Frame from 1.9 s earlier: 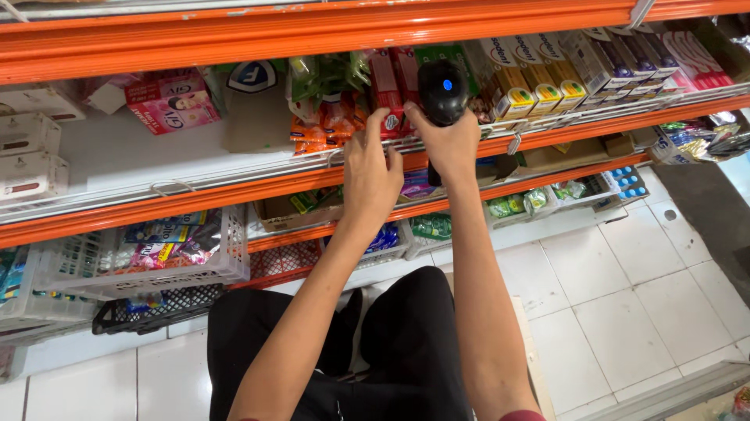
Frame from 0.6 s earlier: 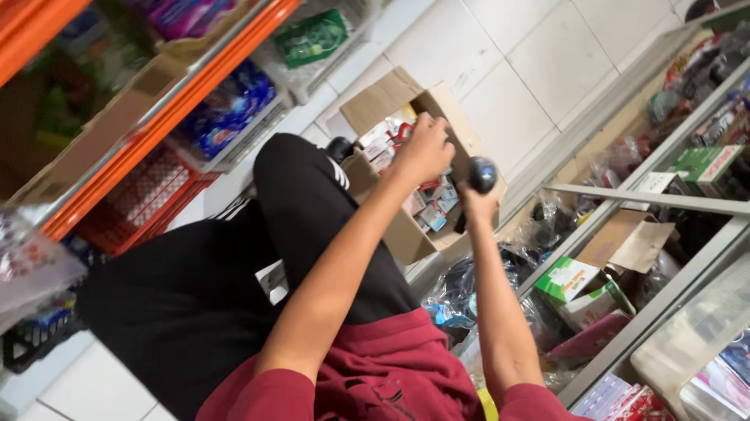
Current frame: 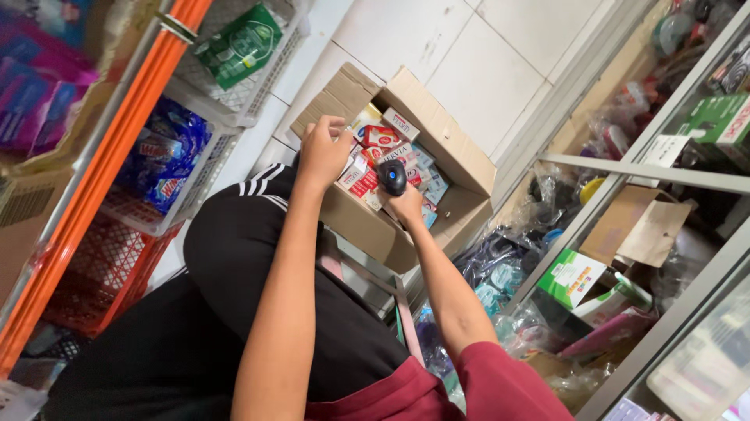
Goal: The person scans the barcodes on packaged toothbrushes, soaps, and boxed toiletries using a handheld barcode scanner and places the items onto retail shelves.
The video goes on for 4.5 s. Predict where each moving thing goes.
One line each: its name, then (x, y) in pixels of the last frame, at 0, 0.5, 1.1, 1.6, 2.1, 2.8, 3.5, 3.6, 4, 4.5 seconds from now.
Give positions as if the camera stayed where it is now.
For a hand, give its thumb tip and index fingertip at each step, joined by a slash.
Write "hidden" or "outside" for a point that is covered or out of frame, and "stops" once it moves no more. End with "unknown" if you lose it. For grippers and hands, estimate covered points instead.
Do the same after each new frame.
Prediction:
black handheld barcode scanner: (393, 178) (450, 204) (485, 246) (501, 228) (666, 187) outside outside outside outside outside
open cardboard carton of soaps: (393, 170) (395, 169) (409, 188) (416, 183) (501, 183) outside outside outside outside outside
left hand: (347, 133)/(339, 123) (350, 136)/(343, 128) (364, 150)/(350, 143) (356, 147)/(359, 147) (376, 161)/(368, 166) outside outside outside outside outside
right hand: (381, 190)/(390, 184) (438, 214)/(453, 213) (463, 230)/(474, 240) (474, 213)/(470, 216) (609, 196)/(632, 188) unknown

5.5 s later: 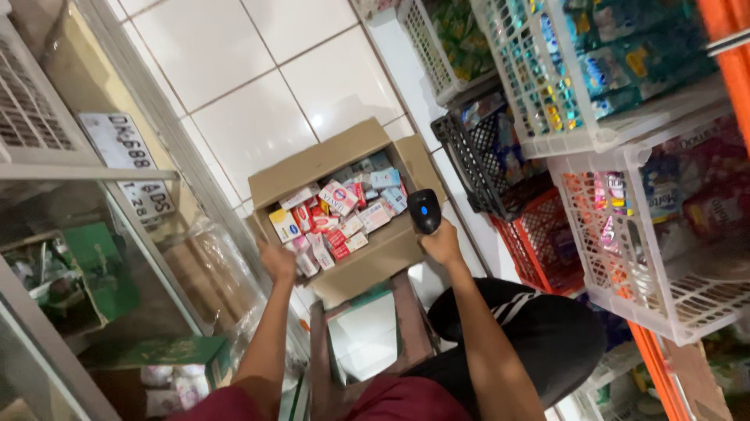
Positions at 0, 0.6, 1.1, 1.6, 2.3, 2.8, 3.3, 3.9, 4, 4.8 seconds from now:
black handheld barcode scanner: (424, 212) (438, 210) (485, 252) outside outside outside outside outside outside outside
open cardboard carton of soaps: (342, 216) (310, 200) stops
white and red Giv soap box: (349, 246) (349, 246) (376, 196) (509, 264) (598, 333) (571, 305) (602, 309) (658, 314) (705, 276) outside
left hand: (282, 240)/(266, 225) (350, 231)/(354, 210) (372, 210)/(377, 183) (602, 410)/(604, 331) outside outside outside outside outside outside
right hand: (422, 231)/(424, 220) (430, 231)/(433, 219) (461, 280)/(468, 269) outside outside (699, 414)/(716, 401) outside outside outside outside

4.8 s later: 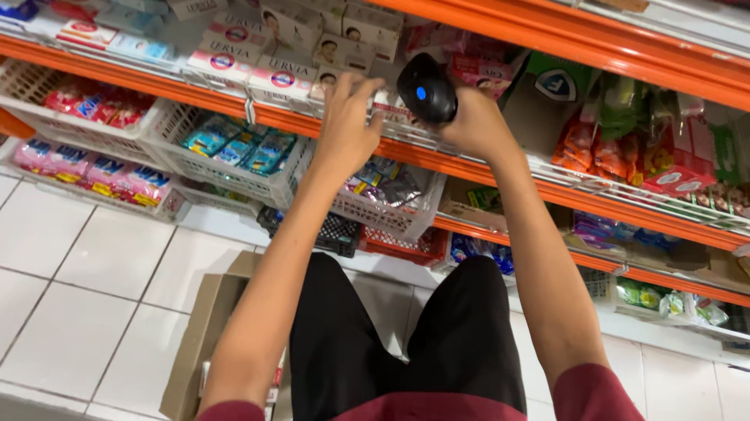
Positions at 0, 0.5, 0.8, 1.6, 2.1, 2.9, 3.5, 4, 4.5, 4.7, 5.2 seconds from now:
black handheld barcode scanner: (427, 90) (312, 228) (266, 279) (280, 303) (246, 314) (270, 344) (351, 246) (451, 123) (436, 103) (422, 104) (414, 105)
white and red Giv soap box: (393, 108) (382, 123) stops
white and red Giv soap box: hidden hidden hidden (247, 385) (196, 373) (174, 334) (242, 274) (359, 135) (367, 106) (356, 105) (359, 92)
left hand: (374, 116)/(378, 77) (274, 227)/(277, 216) (221, 335)/(223, 330) (287, 376)/(273, 369) (214, 370)/(209, 352) (220, 305)/(223, 285) (273, 255)/(269, 217) (346, 100)/(365, 59) (357, 89)/(376, 75) (348, 90)/(375, 76) (370, 122)/(381, 68)
right hand: (423, 128)/(437, 97) (302, 252)/(310, 242) (254, 301)/(257, 299) (274, 325)/(277, 319) (248, 339)/(249, 324) (296, 358)/(273, 329) (324, 272)/(332, 245) (423, 147)/(439, 123) (411, 129)/(430, 108) (402, 126)/(422, 105) (401, 137)/(414, 113)

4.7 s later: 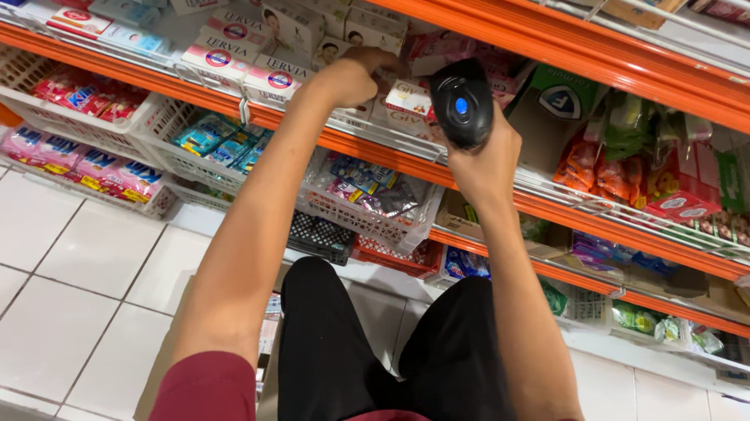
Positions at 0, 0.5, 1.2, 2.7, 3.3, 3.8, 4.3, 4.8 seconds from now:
black handheld barcode scanner: (462, 104) (450, 105) (290, 262) (250, 288) (235, 324) (299, 359) (364, 280) (544, 209)
white and red Giv soap box: (411, 101) (407, 86) (403, 112) stops
pink Giv soap box: hidden hidden hidden (270, 337) (265, 356) (246, 339) (313, 283) (478, 174)
left hand: (373, 87)/(403, 73) (396, 121)/(409, 64) (288, 190)/(265, 157) (255, 344)/(247, 353) (233, 347)/(244, 322) (220, 343)/(243, 306) (280, 284)/(300, 249) (417, 204)/(420, 172)
right hand: (438, 127)/(462, 105) (433, 138)/(449, 113) (279, 290)/(280, 285) (247, 312)/(248, 307) (248, 345)/(236, 323) (322, 367)/(301, 338) (337, 307)/(341, 286) (501, 215)/(524, 199)

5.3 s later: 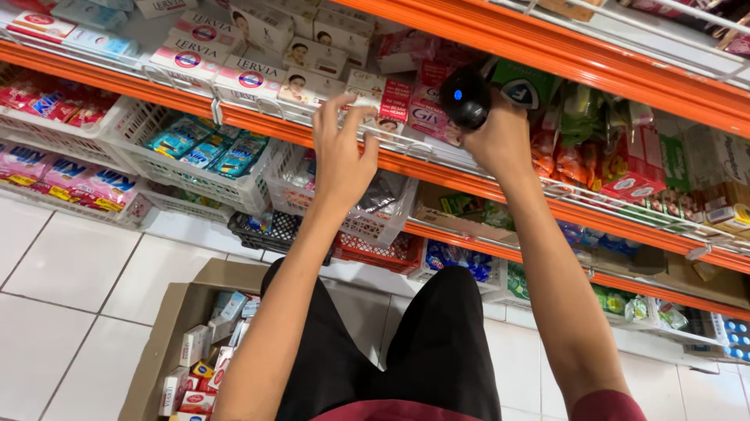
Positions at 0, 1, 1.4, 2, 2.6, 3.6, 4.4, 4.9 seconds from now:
black handheld barcode scanner: (465, 98) (273, 291) (217, 329) (222, 326) (222, 316) (219, 324) (226, 312) (236, 311)
small red soap box: hidden hidden (221, 393) (231, 365) (230, 368) (229, 313) stops
left hand: (369, 137)/(371, 113) (222, 343)/(220, 338) (250, 399)/(220, 397) (262, 376)/(230, 371) (246, 365)/(235, 366) (247, 361)/(241, 353) (246, 368)/(238, 364) (247, 367)/(230, 366)
right hand: (459, 122)/(478, 89) (266, 309)/(270, 286) (217, 345)/(215, 326) (221, 342)/(219, 323) (221, 337)/(221, 320) (216, 341)/(218, 320) (223, 332)/(224, 317) (236, 331)/(236, 316)

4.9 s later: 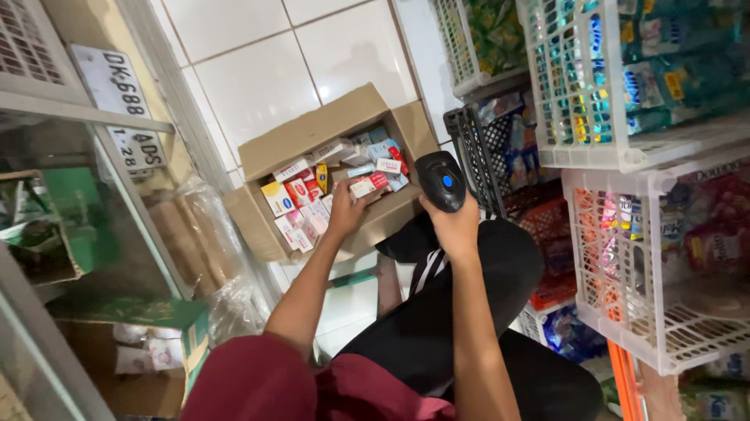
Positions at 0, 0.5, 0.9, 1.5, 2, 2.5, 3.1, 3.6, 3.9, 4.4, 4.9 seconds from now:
black handheld barcode scanner: (441, 181) (518, 253) (535, 321) (746, 381) outside outside outside outside (696, 255) (443, 185) (456, 183)
white and red Giv soap box: (368, 186) (401, 197) (504, 208) (623, 278) outside outside outside outside outside hidden hidden
left hand: (363, 199)/(352, 182) (389, 185)/(415, 190) (485, 189)/(504, 209) (589, 252)/(597, 231) outside outside outside outside outside (353, 221)/(350, 215) (369, 223)/(362, 210)
right hand: (422, 198)/(433, 184) (486, 268)/(503, 249) (537, 355)/(574, 321) (666, 366)/(709, 338) outside outside outside outside (641, 257)/(652, 246) (425, 205)/(435, 192) (434, 199)/(438, 190)

